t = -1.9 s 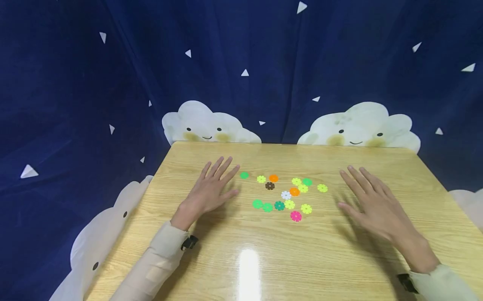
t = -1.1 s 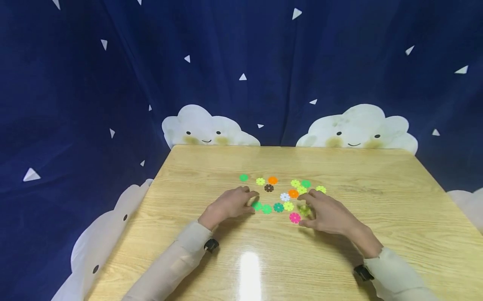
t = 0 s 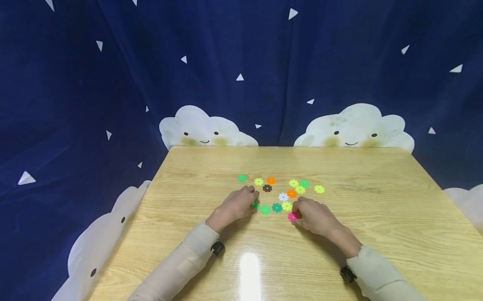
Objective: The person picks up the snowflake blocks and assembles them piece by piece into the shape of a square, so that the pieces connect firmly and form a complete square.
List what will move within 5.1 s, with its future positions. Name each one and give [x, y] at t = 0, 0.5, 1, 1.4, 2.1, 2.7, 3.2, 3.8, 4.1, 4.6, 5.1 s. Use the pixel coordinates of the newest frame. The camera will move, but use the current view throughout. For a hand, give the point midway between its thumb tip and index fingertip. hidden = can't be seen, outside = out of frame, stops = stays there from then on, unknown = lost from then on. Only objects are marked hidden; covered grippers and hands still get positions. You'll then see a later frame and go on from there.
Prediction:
green snowflake block: [255, 205] [254, 207] [260, 204] [266, 205] [269, 200] [271, 194] [271, 193] [269, 196] [267, 200] [269, 198] [268, 195]
pink snowflake block: [293, 217] [292, 218] [284, 216] [280, 209] [281, 201] [282, 194] [282, 192] [281, 195] stops
left hand: [258, 207] [257, 211] [262, 205] [267, 204] [270, 198] [273, 195] [272, 194] [271, 197] [270, 201] [271, 200] [280, 197]
right hand: [295, 220] [294, 221] [288, 218] [284, 211] [285, 204] [285, 197] [286, 195] [285, 196] [283, 200] stops

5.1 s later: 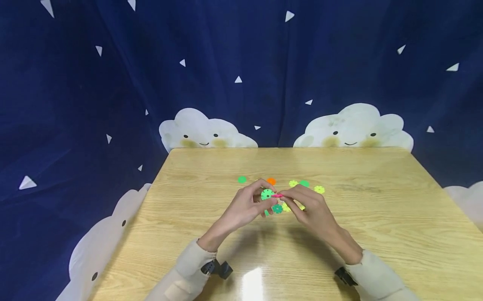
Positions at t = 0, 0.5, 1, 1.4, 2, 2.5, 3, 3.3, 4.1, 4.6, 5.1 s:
green snowflake block: [267, 196] [258, 199] [251, 197] [250, 197] [251, 197] [251, 197] [252, 196] [249, 192] [253, 201] [253, 202] [254, 208]
pink snowflake block: [278, 196] [270, 199] [262, 199] [261, 199] [263, 198] [263, 199] [264, 198] [261, 194] [266, 203] [266, 203] [266, 208]
yellow snowflake block: [302, 210] [302, 210] [302, 210] [302, 210] [301, 210] [303, 210] [297, 208] [290, 201] [276, 200] [274, 201] [273, 208]
left hand: [279, 198] [272, 200] [263, 199] [262, 199] [264, 199] [264, 199] [265, 197] [261, 193] [267, 203] [267, 204] [267, 210]
right hand: [280, 198] [282, 197] [304, 190] [303, 205] [300, 209] [302, 212] [299, 206] [294, 199] [283, 196] [282, 198] [280, 204]

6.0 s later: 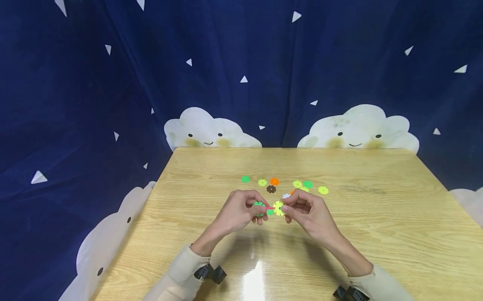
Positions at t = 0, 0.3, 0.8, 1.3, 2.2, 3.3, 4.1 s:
green snowflake block: [258, 208] [258, 210] [259, 209] [260, 208] [257, 210] [249, 206] [251, 206]
pink snowflake block: [270, 208] [270, 210] [270, 208] [271, 207] [266, 211] [258, 205] [260, 204]
yellow snowflake block: [279, 208] [278, 210] [279, 207] [279, 208] [275, 210] [270, 205] [271, 205]
left hand: [270, 210] [268, 211] [270, 210] [272, 210] [280, 211] [271, 204] [273, 204]
right hand: [284, 207] [283, 209] [284, 206] [284, 207] [279, 207] [295, 203] [293, 207]

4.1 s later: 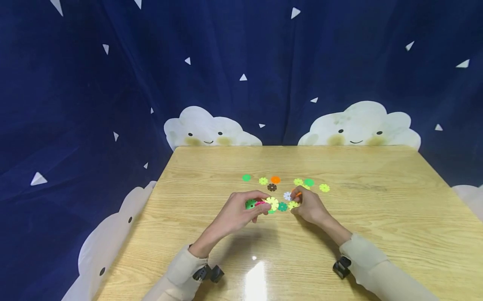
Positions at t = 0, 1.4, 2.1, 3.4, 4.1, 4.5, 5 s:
green snowflake block: [251, 205] [253, 206] [253, 205] [254, 207] [255, 208] [255, 210] [255, 230]
yellow snowflake block: [272, 203] [273, 203] [274, 201] [273, 204] [275, 205] [274, 206] [269, 218]
yellow snowflake block: [293, 205] [287, 198] [287, 196] [284, 200] [284, 201] [284, 202] [277, 206]
left hand: [274, 203] [276, 202] [276, 201] [273, 212] [276, 212] [277, 209] [280, 212]
right hand: [293, 205] [289, 196] [291, 194] [288, 200] [288, 202] [287, 203] [281, 208]

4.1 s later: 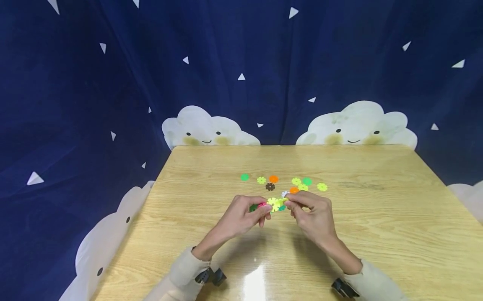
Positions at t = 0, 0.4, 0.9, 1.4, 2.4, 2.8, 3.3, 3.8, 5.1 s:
green snowflake block: [254, 207] [253, 209] [253, 229] [253, 228] [248, 227] [248, 226] [249, 226] stops
yellow snowflake block: [273, 204] [272, 205] [267, 217] [268, 217] [263, 216] [263, 215] [265, 214] stops
yellow snowflake block: [282, 201] [282, 202] [275, 205] [274, 206] [270, 205] [271, 205] [271, 202] stops
teal snowflake block: [281, 208] [281, 208] [281, 208] [281, 208] [281, 208] [279, 205] [281, 207] [282, 214] [282, 195]
right hand: [286, 201] [285, 202] [279, 207] [287, 198] [281, 202] [279, 203] [280, 206] [284, 213] [286, 190]

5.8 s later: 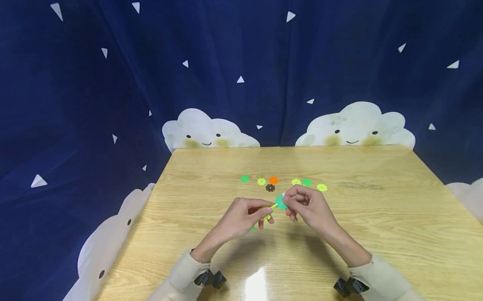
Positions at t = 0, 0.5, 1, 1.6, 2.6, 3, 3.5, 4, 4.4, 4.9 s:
green snowflake block: [253, 228] [250, 228] [247, 228] [258, 242] stops
yellow snowflake block: [267, 217] [265, 217] [262, 215] [265, 222] [258, 222] stops
yellow snowflake block: [273, 207] [271, 207] [271, 208] [268, 211] [260, 210] stops
teal snowflake block: [281, 202] [278, 203] [277, 204] [270, 203] [261, 201] stops
left hand: [277, 209] [274, 209] [274, 210] [270, 207] [262, 207] [258, 206] [260, 205] stops
right hand: [285, 200] [283, 201] [281, 202] [273, 198] [283, 191] [277, 202] [269, 206] [270, 211] [270, 219] [268, 223]

